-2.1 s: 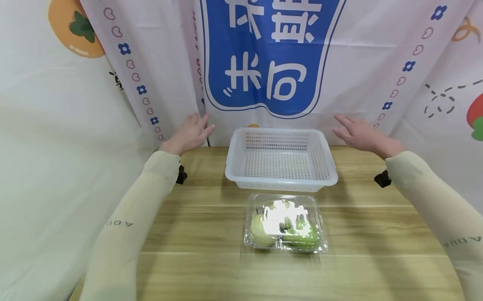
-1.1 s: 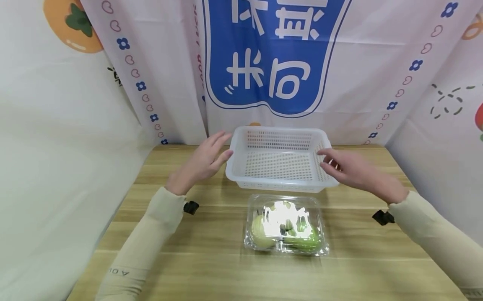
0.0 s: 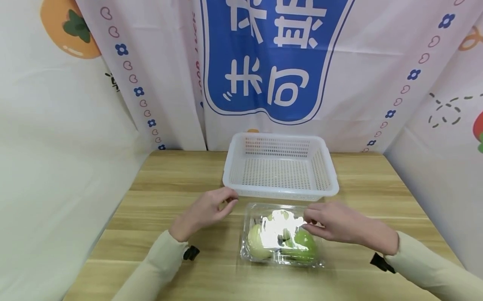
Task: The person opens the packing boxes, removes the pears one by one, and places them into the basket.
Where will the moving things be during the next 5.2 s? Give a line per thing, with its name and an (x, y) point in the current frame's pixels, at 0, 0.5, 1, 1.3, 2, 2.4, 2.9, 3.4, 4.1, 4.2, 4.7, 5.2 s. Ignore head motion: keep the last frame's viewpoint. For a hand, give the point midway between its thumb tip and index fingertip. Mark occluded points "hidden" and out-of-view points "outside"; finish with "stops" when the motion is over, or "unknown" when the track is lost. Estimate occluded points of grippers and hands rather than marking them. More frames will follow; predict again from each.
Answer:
left hand: (232, 202) (240, 224) (236, 222) (237, 220) (239, 219) (240, 221) (241, 220) stops
right hand: (300, 229) (310, 249) (288, 256) (286, 257) (284, 258) (285, 257) (284, 255) (286, 257) (282, 257) (281, 255) (283, 255) (274, 251)

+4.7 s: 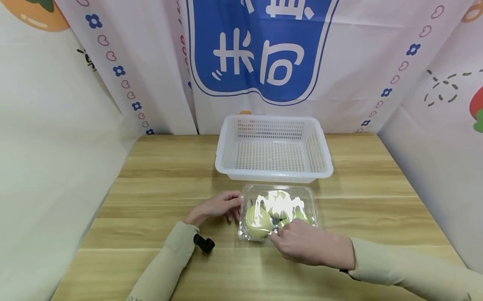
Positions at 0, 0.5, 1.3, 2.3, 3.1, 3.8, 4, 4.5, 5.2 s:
clear plastic clamshell box: (278, 214) (280, 214) (286, 213) (285, 213) (285, 211) (285, 211) (284, 213) (286, 217) (282, 230)
left hand: (236, 205) (236, 205) (239, 205) (241, 227) (238, 233) (236, 234) (235, 235) (231, 237) (229, 250)
right hand: (277, 241) (268, 238) (275, 238) (270, 241) (272, 237) (272, 240) (271, 234) (270, 224) (273, 191)

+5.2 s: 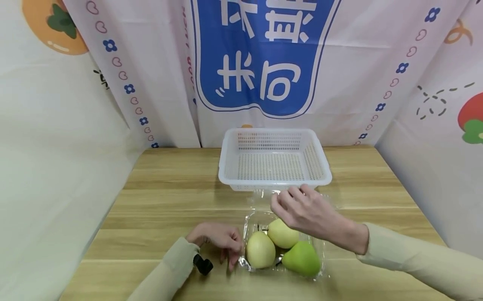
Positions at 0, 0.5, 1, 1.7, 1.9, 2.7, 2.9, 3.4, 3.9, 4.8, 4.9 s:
left hand: (231, 258) (233, 256) (230, 259) (228, 248) (231, 242) (233, 210) (231, 205) (213, 179) (203, 165) (208, 155) (210, 155)
right hand: (273, 198) (267, 178) (268, 168) (270, 164) (273, 166) (278, 182) (275, 189) (263, 219) (258, 240) (252, 271) (252, 271)

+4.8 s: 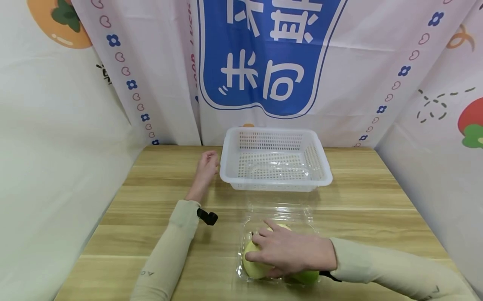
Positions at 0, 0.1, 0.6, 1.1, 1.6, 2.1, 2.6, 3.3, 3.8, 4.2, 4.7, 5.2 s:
pale yellow pear: (257, 260) (257, 260) (257, 260) (257, 260) (257, 260) (255, 257) (256, 232) (279, 168) (298, 139) (301, 143) (297, 153) (288, 153)
right hand: (252, 268) (252, 269) (248, 269) (247, 270) (249, 269) (249, 266) (248, 239) (269, 173) (290, 141) (292, 144) (288, 155) (278, 154)

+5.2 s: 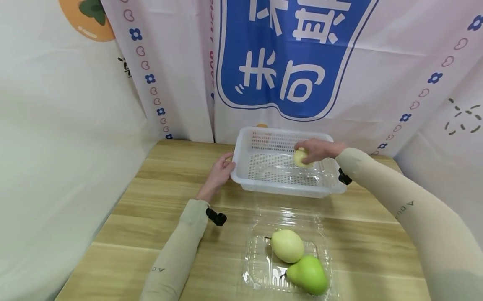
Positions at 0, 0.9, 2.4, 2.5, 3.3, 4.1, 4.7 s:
pale yellow pear: (303, 157) (302, 175) stops
pale yellow pear: (288, 246) (288, 246) (288, 246) (288, 246) (288, 246) (287, 252) (288, 256)
right hand: (291, 157) (302, 149) (286, 179) (283, 184) (265, 233) (270, 258) (271, 264)

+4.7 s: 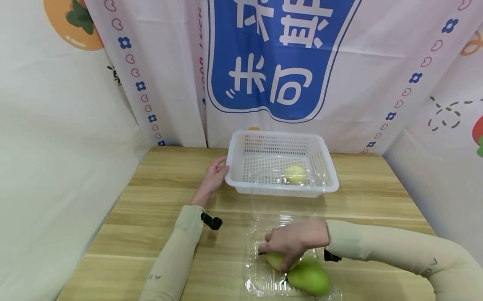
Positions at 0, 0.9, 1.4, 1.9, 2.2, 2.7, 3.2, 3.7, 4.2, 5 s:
pale yellow pear: (281, 254) (279, 204) (288, 175) (293, 149) (294, 143) (295, 145) (294, 152) (293, 157) stops
right hand: (267, 265) (261, 209) (269, 173) (276, 145) (279, 138) (281, 141) (281, 149) (281, 153) (283, 152) (288, 142)

